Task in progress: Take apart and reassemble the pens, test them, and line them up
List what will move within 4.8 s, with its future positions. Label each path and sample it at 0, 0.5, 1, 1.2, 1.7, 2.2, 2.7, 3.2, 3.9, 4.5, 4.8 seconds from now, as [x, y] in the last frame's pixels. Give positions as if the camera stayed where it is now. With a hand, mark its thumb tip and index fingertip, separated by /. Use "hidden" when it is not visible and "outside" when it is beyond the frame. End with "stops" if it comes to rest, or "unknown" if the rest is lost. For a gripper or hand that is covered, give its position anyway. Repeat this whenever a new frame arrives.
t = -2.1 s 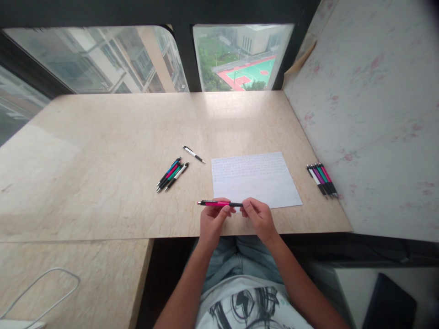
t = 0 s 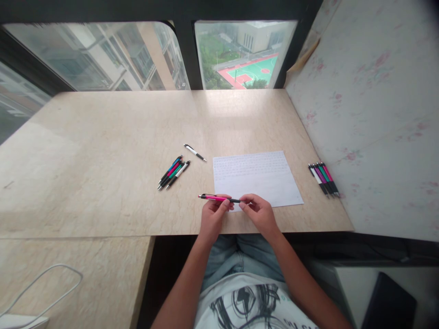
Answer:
pink pen (upper barrel with clip): [215, 197] [214, 198] [210, 197] [209, 197] [209, 198] [212, 198] [212, 198] [210, 197] [206, 197] [211, 198] [214, 198]
small silver pen tip: hidden [244, 199] [232, 180] [230, 178] [232, 182] stops
black rubber grip sleeve: hidden hidden hidden hidden hidden hidden hidden [230, 200] [242, 181] [235, 182] [235, 182]
left hand: [228, 200]/[229, 198] [225, 200]/[227, 197] [219, 198]/[221, 196] [219, 198]/[221, 196] [220, 199]/[222, 196] [223, 200]/[225, 196] [224, 200]/[225, 197] [219, 199]/[223, 196] [216, 197]/[218, 194] [224, 200]/[225, 197] [223, 200]/[225, 197]
right hand: [241, 203]/[240, 202] [246, 201]/[245, 202] [232, 181]/[231, 182] [231, 179]/[229, 178] [245, 193]/[246, 184] [246, 195]/[243, 194] [237, 197]/[237, 207] [236, 200]/[236, 204] [245, 184]/[243, 183] [235, 197]/[233, 206] [238, 198]/[237, 207]

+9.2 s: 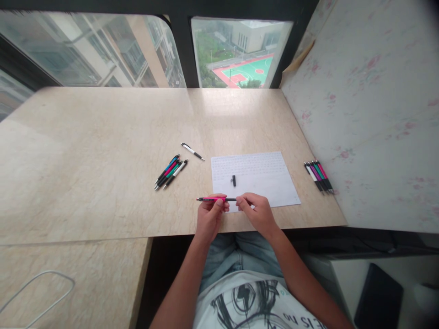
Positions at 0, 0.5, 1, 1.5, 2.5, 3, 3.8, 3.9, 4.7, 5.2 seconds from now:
black lower pen barrel: [232, 199] [232, 200] [232, 200] [231, 199] [249, 185] [239, 180] stops
small metal spring: hidden hidden hidden hidden hidden hidden hidden [241, 196] [243, 178] [243, 178]
thin ink refill: hidden hidden hidden hidden [225, 195] [227, 196] [234, 199] [233, 197] [233, 196] [241, 201]
left hand: [222, 199]/[224, 197] [223, 201]/[226, 197] [222, 199]/[225, 196] [219, 197]/[223, 196] [210, 195]/[215, 193] [213, 195]/[217, 193] [223, 198]/[224, 195] stops
right hand: [238, 198]/[237, 208] [238, 199]/[237, 205] [238, 201]/[236, 201] [237, 202]/[235, 202] [254, 190]/[253, 188] [242, 185]/[243, 187] [241, 200]/[238, 202] [245, 198]/[242, 199] [245, 189]/[241, 190] [254, 202]/[251, 205]

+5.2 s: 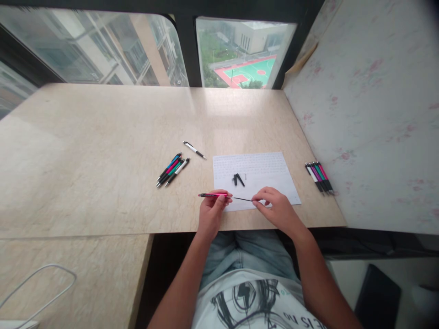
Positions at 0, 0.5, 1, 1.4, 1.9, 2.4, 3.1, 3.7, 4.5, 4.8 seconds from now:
pink pen (upper barrel with clip): [215, 195] [213, 195] [219, 195] [224, 197] [220, 196] [221, 196] [253, 183] [257, 179] stops
thin ink refill: [243, 199] [252, 181] [251, 184] stops
small white click mechanism piece: hidden hidden hidden hidden [251, 187] [253, 177] hidden hidden hidden hidden
left hand: [224, 195]/[225, 193] [223, 195]/[223, 192] [227, 196]/[228, 195] [233, 198]/[232, 197] [231, 197]/[230, 195] [231, 198]/[232, 197] [231, 198]/[233, 198] [225, 197]/[231, 201] [244, 211]/[240, 224] [243, 209]/[238, 222]
right hand: [255, 201]/[252, 204] [259, 188]/[257, 188] [235, 194]/[229, 199] [236, 196]/[232, 202] [251, 186]/[251, 189] [257, 180]/[252, 180] [259, 194]/[257, 196] [266, 194]/[263, 205] [246, 210]/[250, 224] [245, 207]/[247, 220]

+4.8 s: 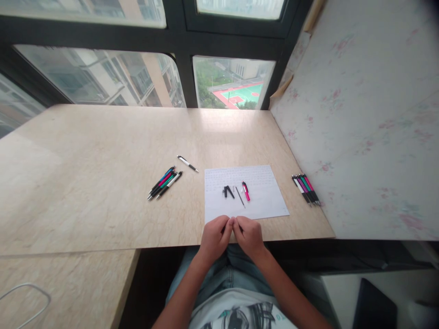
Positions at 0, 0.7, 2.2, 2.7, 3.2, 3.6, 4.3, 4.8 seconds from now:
pink pen (upper barrel with clip): [246, 191] [246, 191] [229, 216] [226, 214] [229, 222] [232, 215] [221, 211] [213, 208]
left hand: [232, 221]/[227, 234] [232, 221]/[231, 233] [223, 214]/[221, 210] [227, 217]/[227, 217] [231, 220]/[232, 219] [234, 223]/[233, 222] [220, 211]/[221, 209] [213, 208]/[213, 206]
right hand: [234, 219]/[237, 233] [239, 213]/[242, 228] [233, 221]/[232, 218] [231, 216]/[227, 219] [231, 212]/[230, 214] [233, 210]/[231, 214] [246, 192]/[241, 188] [242, 195]/[239, 195]

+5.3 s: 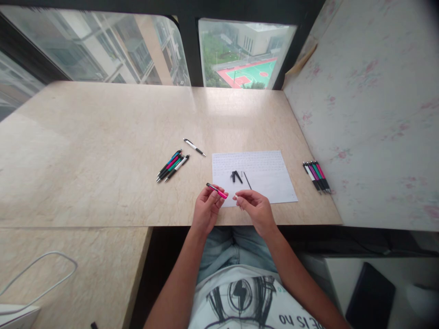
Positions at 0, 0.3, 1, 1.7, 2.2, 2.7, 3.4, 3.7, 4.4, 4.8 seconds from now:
thin ink refill: [248, 181] [248, 181] [248, 181] [248, 181] [248, 181] [248, 181] [248, 181] [247, 178] [240, 194] [238, 195]
right hand: [236, 198]/[235, 195] [234, 200]/[234, 196] [235, 199]/[232, 198] [240, 196]/[237, 196] [248, 192]/[245, 192] [248, 190]/[244, 186] [259, 188]/[258, 190] [253, 187]/[254, 189] [253, 199]/[251, 200] [251, 199]/[248, 201]

